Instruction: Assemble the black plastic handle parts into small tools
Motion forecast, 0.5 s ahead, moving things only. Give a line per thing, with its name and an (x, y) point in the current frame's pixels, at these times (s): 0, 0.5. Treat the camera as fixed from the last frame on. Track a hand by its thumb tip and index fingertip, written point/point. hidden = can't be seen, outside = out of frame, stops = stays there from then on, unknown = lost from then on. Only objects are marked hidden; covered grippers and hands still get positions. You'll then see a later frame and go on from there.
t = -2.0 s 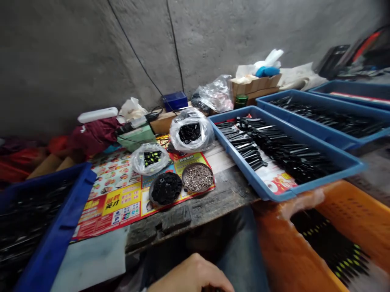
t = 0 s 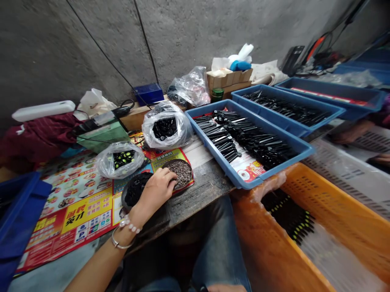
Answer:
right hand: (238, 170)/(228, 179) (231, 175)/(226, 178)

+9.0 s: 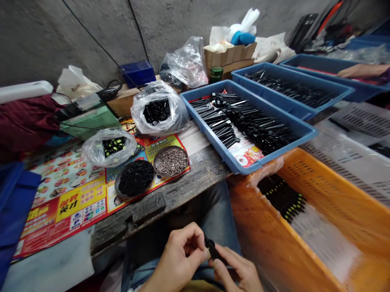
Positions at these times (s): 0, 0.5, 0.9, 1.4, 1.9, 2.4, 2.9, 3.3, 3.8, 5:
left hand: (205, 252)/(201, 252) (201, 249)/(201, 256) (199, 251)/(204, 262) (202, 251)/(208, 263) (204, 249)/(209, 258) (201, 252)/(208, 254) (201, 252)/(209, 243) (202, 255)/(209, 231) (204, 258)/(212, 235) (206, 257)/(213, 253)

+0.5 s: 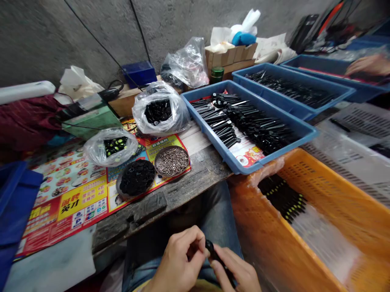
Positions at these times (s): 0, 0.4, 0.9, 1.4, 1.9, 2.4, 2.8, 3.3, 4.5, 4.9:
left hand: (202, 249)/(201, 256) (200, 250)/(205, 261) (203, 250)/(209, 263) (205, 248)/(210, 258) (202, 251)/(209, 253) (201, 251)/(210, 243) (203, 254)/(210, 230) (205, 257)/(213, 235) (207, 256)/(214, 252) (206, 258)/(214, 254)

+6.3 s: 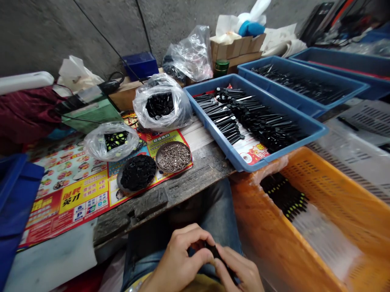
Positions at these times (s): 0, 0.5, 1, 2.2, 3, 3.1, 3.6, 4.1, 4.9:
left hand: (207, 255)/(215, 252) (207, 257)/(215, 252) (208, 257)/(216, 253) (207, 252)/(217, 254) (207, 253)/(217, 254) (207, 253)/(217, 254) (206, 253)/(216, 240) (207, 254)/(217, 247) (207, 253)/(216, 241)
right hand: (214, 262)/(207, 248) (213, 262)/(206, 247) (214, 262)/(205, 249) (212, 264)/(205, 254) (212, 263)/(207, 257) (212, 263)/(207, 257) (213, 262)/(206, 251) (214, 263)/(208, 258) (215, 264)/(207, 250)

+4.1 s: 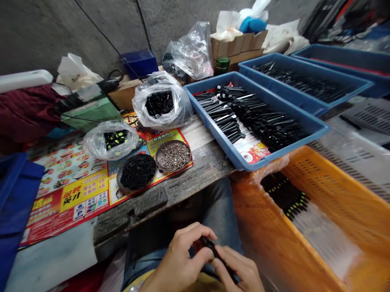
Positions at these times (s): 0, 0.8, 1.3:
right hand: (213, 262)/(208, 257) (214, 262)/(207, 249) (215, 263)/(207, 248)

